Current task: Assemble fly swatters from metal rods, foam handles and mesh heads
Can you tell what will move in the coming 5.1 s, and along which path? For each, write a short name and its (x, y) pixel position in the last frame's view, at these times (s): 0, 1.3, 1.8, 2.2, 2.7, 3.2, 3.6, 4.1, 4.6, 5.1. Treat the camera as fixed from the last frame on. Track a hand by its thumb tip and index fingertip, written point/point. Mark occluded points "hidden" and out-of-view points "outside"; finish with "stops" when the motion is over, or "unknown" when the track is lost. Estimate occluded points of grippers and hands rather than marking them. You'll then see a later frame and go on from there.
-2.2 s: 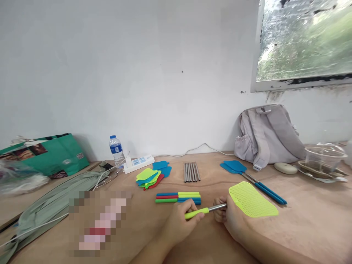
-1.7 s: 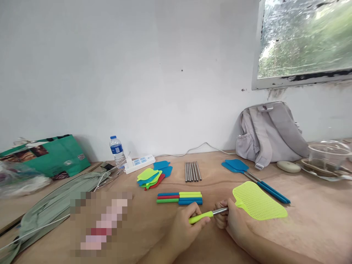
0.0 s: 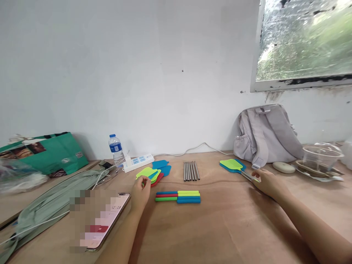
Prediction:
blue mesh swatter head: (160, 164) (160, 164) (160, 164) (163, 163) (165, 160) (168, 184) (173, 189) (175, 189) (178, 195) (181, 197)
metal rod: (197, 170) (197, 170) (201, 168) (203, 169) (207, 164) (211, 177) (205, 184) (208, 185) (217, 191) (218, 192)
left hand: (148, 180)/(149, 182) (146, 181)/(150, 175) (158, 168)/(160, 160) (160, 169)/(163, 166) (163, 162)/(160, 162) (165, 177)/(163, 174) (171, 180)/(169, 178) (172, 181)/(172, 179) (180, 192)/(176, 184) (184, 195)/(177, 186)
right hand: (252, 179)/(252, 177) (201, 182)/(197, 179) (204, 182)/(202, 182) (205, 180)/(202, 177) (211, 171)/(207, 172) (223, 181)/(221, 185) (219, 184)/(218, 189) (220, 184)/(220, 189) (225, 189)/(226, 192) (225, 188)/(227, 196)

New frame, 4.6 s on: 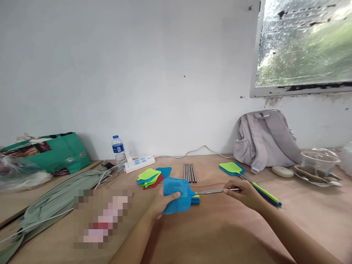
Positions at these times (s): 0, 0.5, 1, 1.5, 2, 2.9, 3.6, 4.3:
blue mesh swatter head: (178, 195) (180, 198) (178, 194) (178, 197) (177, 195) (251, 167) (267, 191) (254, 193)
metal rod: (216, 191) (217, 193) (212, 192) (210, 196) (210, 195) (217, 191) (217, 193) (214, 198)
blue foam handle: (195, 203) (195, 203) (195, 203) (195, 203) (195, 203) (192, 202) (190, 196) (190, 202)
left hand: (181, 192)/(176, 185) (184, 196)/(177, 187) (182, 191)/(176, 184) (182, 194)/(175, 187) (170, 180)/(175, 183) (188, 204)/(191, 203) (186, 196)/(189, 198) (190, 202)/(189, 205)
right hand: (224, 190)/(225, 193) (223, 190)/(226, 198) (218, 192)/(222, 199) (212, 196)/(213, 198) (214, 196)/(211, 196) (215, 189)/(217, 191) (221, 188)/(220, 191) (215, 193)/(217, 201)

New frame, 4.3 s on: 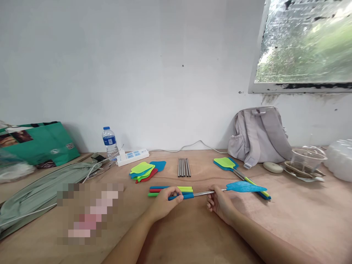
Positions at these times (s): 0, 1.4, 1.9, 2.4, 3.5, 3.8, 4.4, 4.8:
blue mesh swatter head: (246, 188) (234, 188) (234, 190) (235, 177) (232, 162) stops
metal rod: (207, 193) (205, 195) (203, 197) (210, 187) (243, 172) (246, 174) stops
blue foam handle: (184, 197) (184, 200) (184, 201) (190, 195) (260, 185) (265, 190) stops
left hand: (183, 196)/(182, 199) (187, 200)/(182, 202) (188, 199)/(182, 202) (186, 196)/(182, 194) (150, 179)/(150, 179) (159, 187)/(160, 187) (177, 197)/(179, 194) (177, 199)/(180, 195)
right hand: (209, 187)/(210, 195) (207, 189)/(212, 192) (204, 190)/(209, 194) (200, 189)/(199, 191) (246, 174)/(247, 176) (211, 186)/(206, 183) (189, 176)/(188, 172) (198, 178)/(197, 177)

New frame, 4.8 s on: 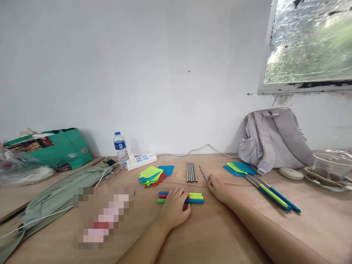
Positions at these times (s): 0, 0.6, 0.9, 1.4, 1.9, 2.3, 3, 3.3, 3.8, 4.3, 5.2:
metal rod: (205, 175) (233, 187) (232, 195) (234, 198) (232, 197) (234, 201) (231, 213) (231, 208) (238, 191) (229, 184) (218, 183)
blue foam handle: (193, 201) (194, 201) (195, 196) (197, 198) (198, 199) (206, 207) (206, 214) (208, 211) (219, 204) (223, 209) (224, 207)
blue mesh swatter head: (149, 179) (149, 179) (149, 179) (149, 179) (149, 179) (149, 179) (149, 179) (149, 179) (149, 179) (149, 179) (173, 189)
left hand: (187, 205)/(190, 202) (189, 202)/(191, 201) (189, 198)/(190, 198) (190, 198)/(192, 199) (190, 200)/(192, 200) (200, 208)/(202, 211) (205, 216)/(199, 219) (208, 214)/(202, 218) (152, 179)/(157, 176) (142, 179)/(145, 178) (166, 172)/(167, 170)
right hand: (207, 183)/(207, 182) (220, 196)/(222, 194) (222, 195)/(219, 197) (222, 193)/(221, 196) (223, 193)/(224, 195) (217, 200)/(221, 203) (226, 205)/(233, 222) (219, 202)/(224, 219) (220, 192)/(221, 197) (219, 193)/(222, 199) (214, 196)/(220, 199)

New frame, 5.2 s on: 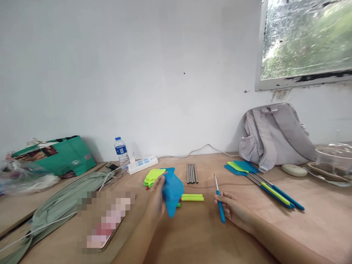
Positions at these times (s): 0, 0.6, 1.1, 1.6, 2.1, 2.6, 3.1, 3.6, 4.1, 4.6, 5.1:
metal rod: (216, 183) (208, 199) (207, 204) (206, 207) (210, 217) (210, 213) (210, 203) (209, 205) (236, 169) (257, 177) (257, 178)
blue foam handle: (221, 208) (228, 200) (228, 203) (227, 205) (227, 209) (226, 206) (229, 202) (227, 204) (255, 179) (276, 189) (281, 193)
blue mesh swatter head: (172, 191) (186, 227) (182, 237) (181, 240) (179, 245) (179, 237) (179, 207) (179, 206) (213, 156) (241, 166) (240, 166)
left hand: (164, 175)/(167, 173) (192, 212)/(186, 203) (191, 221)/(189, 210) (190, 224)/(188, 216) (191, 240)/(187, 234) (182, 193)/(187, 200) (189, 205)/(185, 196) (186, 205)/(182, 198) (162, 183)/(159, 188) (164, 185)/(159, 191) (171, 191)/(168, 196)
right hand: (214, 196)/(220, 200) (224, 204)/(217, 200) (223, 207)/(217, 207) (224, 209)/(217, 209) (220, 216)/(218, 214) (219, 213)/(219, 210) (220, 205)/(221, 205) (219, 205)/(222, 209) (247, 179)/(248, 177) (267, 181)/(269, 182) (219, 204)/(215, 204)

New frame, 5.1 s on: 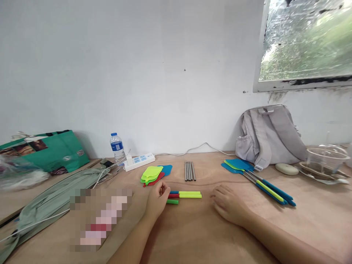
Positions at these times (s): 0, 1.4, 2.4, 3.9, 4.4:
metal rod: (194, 171) (231, 182) (229, 193) (227, 199) (225, 204)
yellow foam handle: (190, 196) (193, 200) (194, 199) (199, 204) (198, 207)
left hand: (169, 188)/(167, 193) (187, 202)/(189, 199) (189, 201)/(191, 200) (196, 206)/(198, 205) (195, 209)/(193, 211)
right hand: (217, 201)/(213, 201) (223, 185)/(224, 187) (221, 187)/(216, 194) (212, 196)/(220, 206) (220, 198)/(228, 209)

